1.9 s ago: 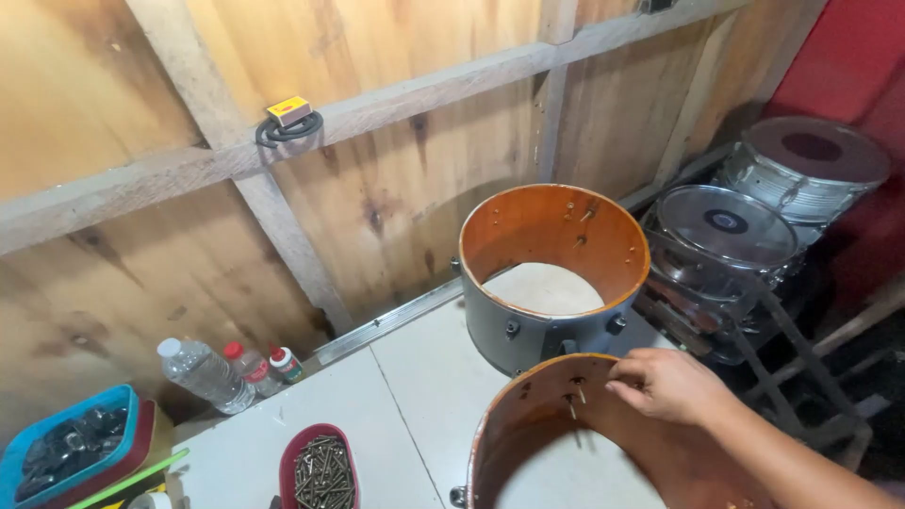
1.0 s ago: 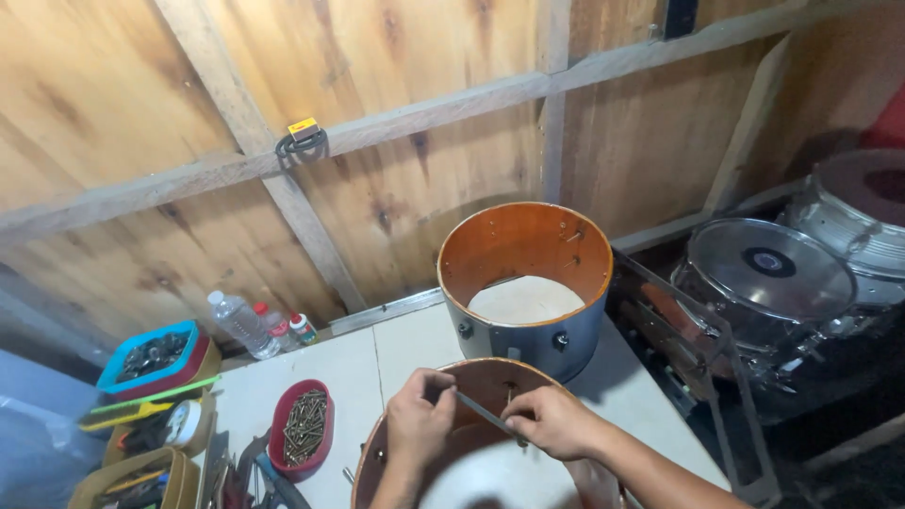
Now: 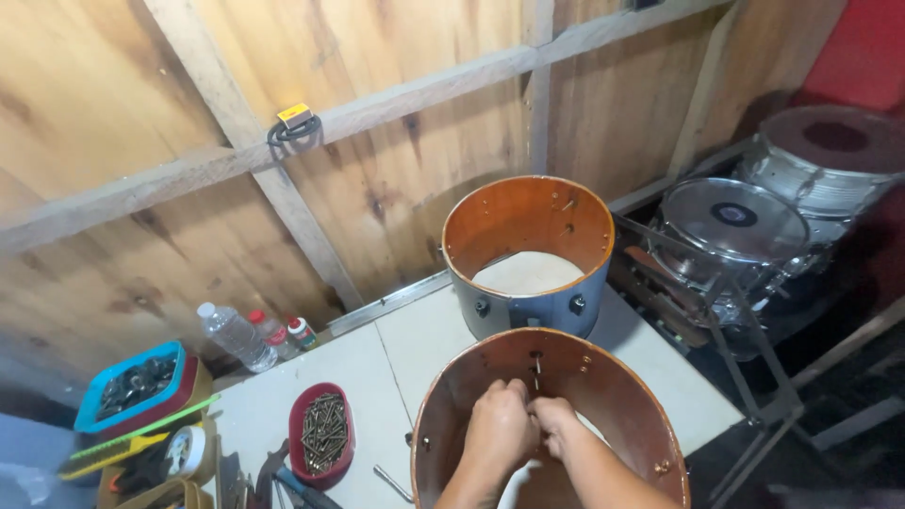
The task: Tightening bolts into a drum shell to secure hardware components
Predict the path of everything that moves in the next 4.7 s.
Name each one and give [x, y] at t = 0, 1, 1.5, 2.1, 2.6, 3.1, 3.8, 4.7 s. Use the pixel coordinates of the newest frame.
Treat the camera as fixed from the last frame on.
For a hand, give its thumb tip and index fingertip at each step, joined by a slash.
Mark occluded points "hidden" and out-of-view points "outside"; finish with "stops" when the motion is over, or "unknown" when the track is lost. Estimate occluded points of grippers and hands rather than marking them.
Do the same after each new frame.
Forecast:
L-shaped socket wrench: hidden [550, 383] [545, 377] [544, 368] [541, 367] [534, 366] [512, 363] [512, 363]
left hand: [522, 411]/[518, 405] [479, 358]/[470, 351] stops
right hand: [528, 416]/[527, 415] [561, 399]/[560, 398] [561, 391]/[561, 393] [565, 379]/[562, 378] [548, 386]/[557, 384] [533, 382]/[536, 375] [525, 369]/[523, 371] [521, 371]/[521, 370]

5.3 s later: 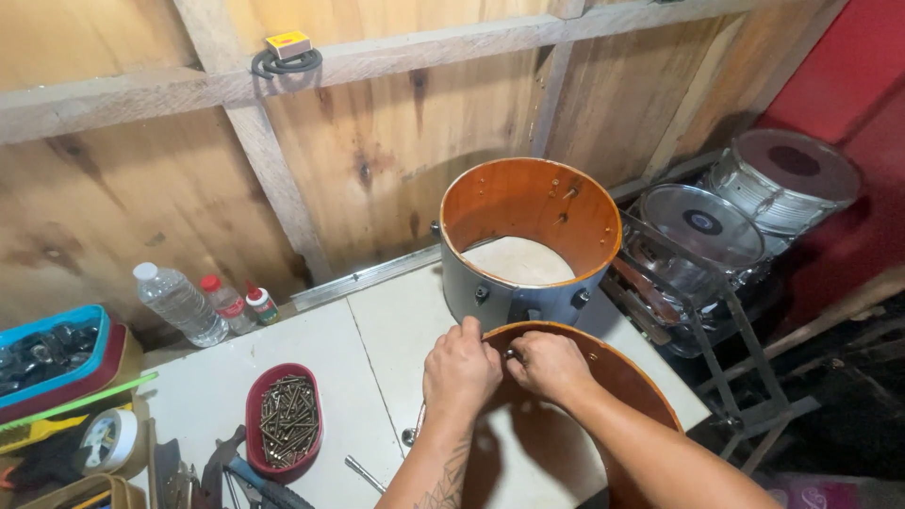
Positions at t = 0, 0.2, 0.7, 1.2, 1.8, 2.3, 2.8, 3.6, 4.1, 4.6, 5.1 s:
L-shaped socket wrench: [513, 355] [519, 352] [541, 353] [529, 354] [526, 354] [520, 353] [524, 355] [528, 366] [515, 350] [511, 355] [506, 360]
right hand: [514, 362]/[528, 365] [519, 361]/[528, 361] [532, 358]/[534, 355] [528, 362]/[525, 363] [528, 360]/[531, 359] [519, 359]/[526, 356] [521, 357]/[532, 356] [547, 357]/[540, 360] [532, 356]/[527, 362] [515, 362]/[518, 363] [502, 365]/[513, 367]

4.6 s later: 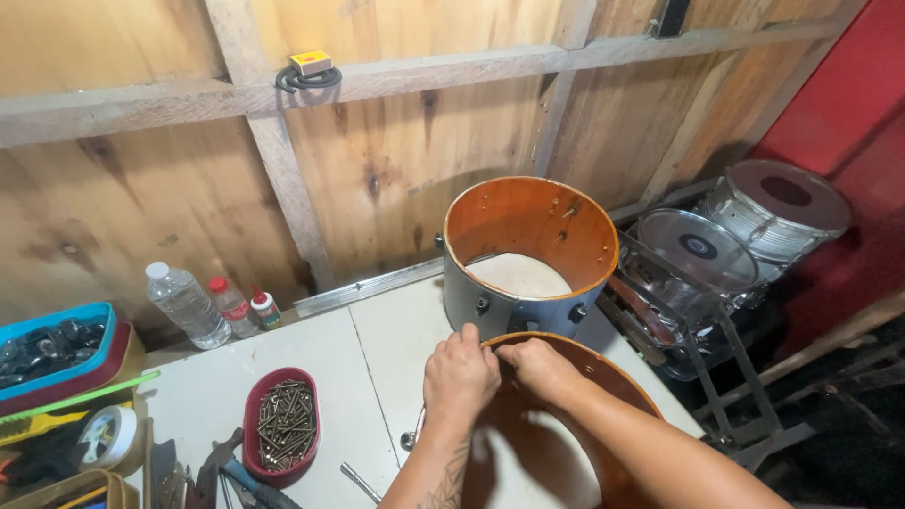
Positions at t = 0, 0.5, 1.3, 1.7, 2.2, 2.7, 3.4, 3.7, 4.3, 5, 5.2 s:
L-shaped socket wrench: [510, 365] [505, 370] [518, 358] [533, 361] [524, 352] [527, 369] hidden hidden [510, 372] [535, 371] [529, 369]
right hand: [514, 372]/[517, 373] [501, 375]/[512, 377] [516, 363]/[519, 361] [530, 361]/[533, 361] [518, 361]/[513, 352] [529, 371]/[517, 361] [510, 368]/[508, 379] [505, 366]/[509, 377] [522, 377]/[512, 377] [539, 373]/[525, 373] [534, 375]/[524, 370]

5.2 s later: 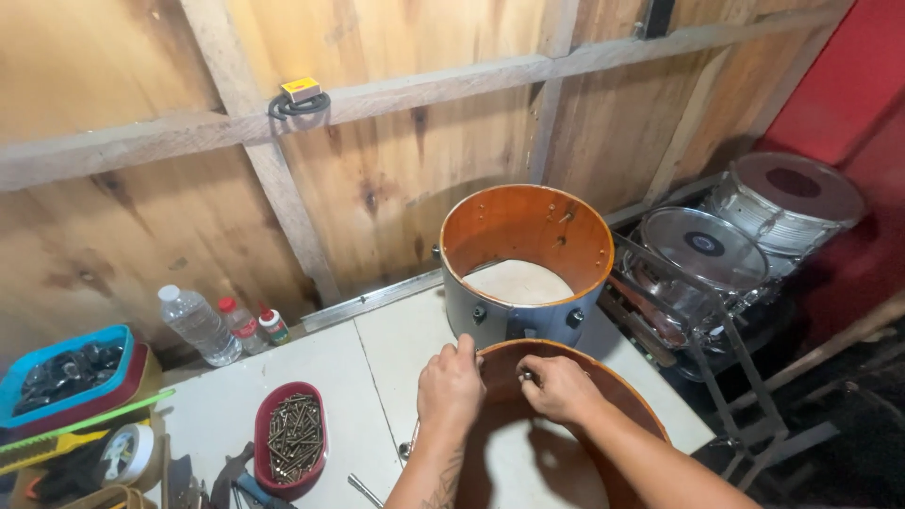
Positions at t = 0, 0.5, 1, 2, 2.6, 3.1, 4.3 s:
L-shaped socket wrench: [526, 376] [522, 366] [525, 358] [526, 367] [520, 356] [515, 357] [531, 361]
right hand: [531, 381]/[522, 377] [516, 367]/[533, 370] [517, 361]/[543, 332] [525, 354]/[533, 341] [516, 357]/[529, 358] [510, 361]/[519, 357] [529, 346]/[531, 341]

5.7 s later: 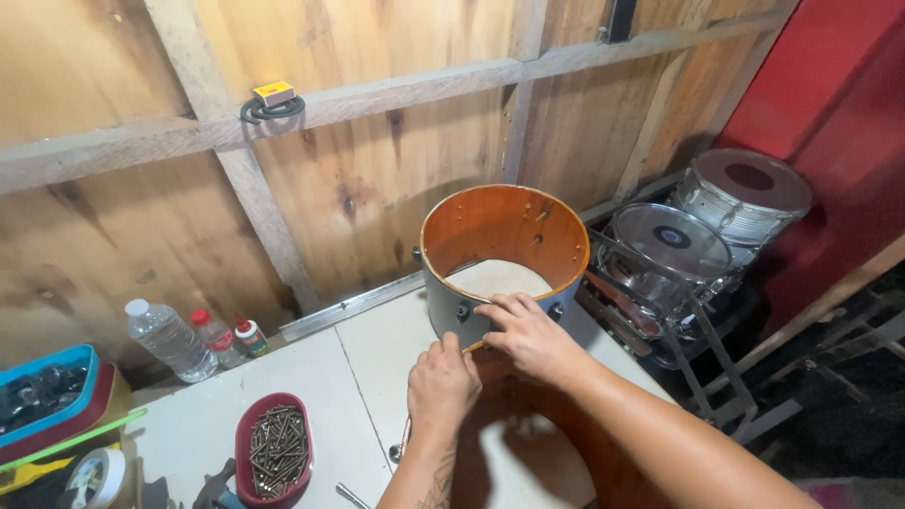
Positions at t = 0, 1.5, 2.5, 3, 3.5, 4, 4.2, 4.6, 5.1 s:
L-shaped socket wrench: hidden [532, 351] [518, 368] hidden hidden hidden hidden [524, 355] [517, 379]
right hand: [513, 350]/[490, 341] [551, 335]/[559, 334] [507, 348]/[509, 343] [483, 353]/[480, 349] [475, 358]/[477, 355] [480, 355]/[483, 349] [490, 345]/[503, 340] [526, 336]/[538, 337] [509, 363]/[518, 354]

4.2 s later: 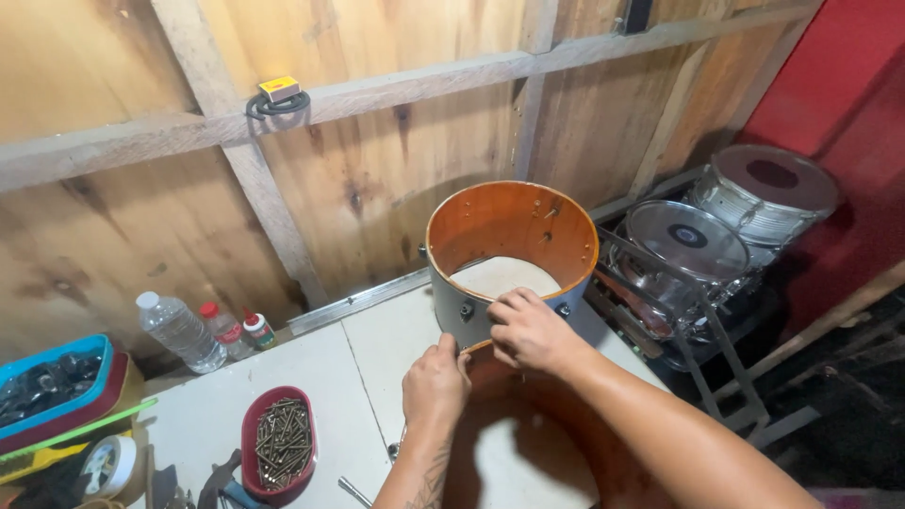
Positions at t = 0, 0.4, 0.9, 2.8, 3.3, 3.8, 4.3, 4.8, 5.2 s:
large drum shell with brown interior: [537, 436] [537, 435] [540, 437] hidden hidden hidden [628, 408] [648, 406] [674, 392]
small grey drum shell with orange interior: [511, 262] [511, 262] [511, 262] [443, 287] [445, 285] [448, 282] [451, 278] [420, 314] [435, 308]
L-shaped socket wrench: hidden [527, 355] [519, 379] [707, 324] [734, 364] [786, 408] [800, 495] [790, 425] [838, 370]
metal drum carrier frame: [696, 328] [696, 328] [696, 328] [630, 289] [635, 282] [640, 273] [647, 263] [605, 253] [634, 248]
right hand: [493, 344]/[506, 339] [530, 335]/[543, 336] [512, 363]/[521, 353] [695, 326]/[690, 321] [710, 360]/[706, 360] [808, 420]/[789, 422] [758, 481]/[785, 482] [778, 420]/[800, 446] [818, 351]/[784, 342]

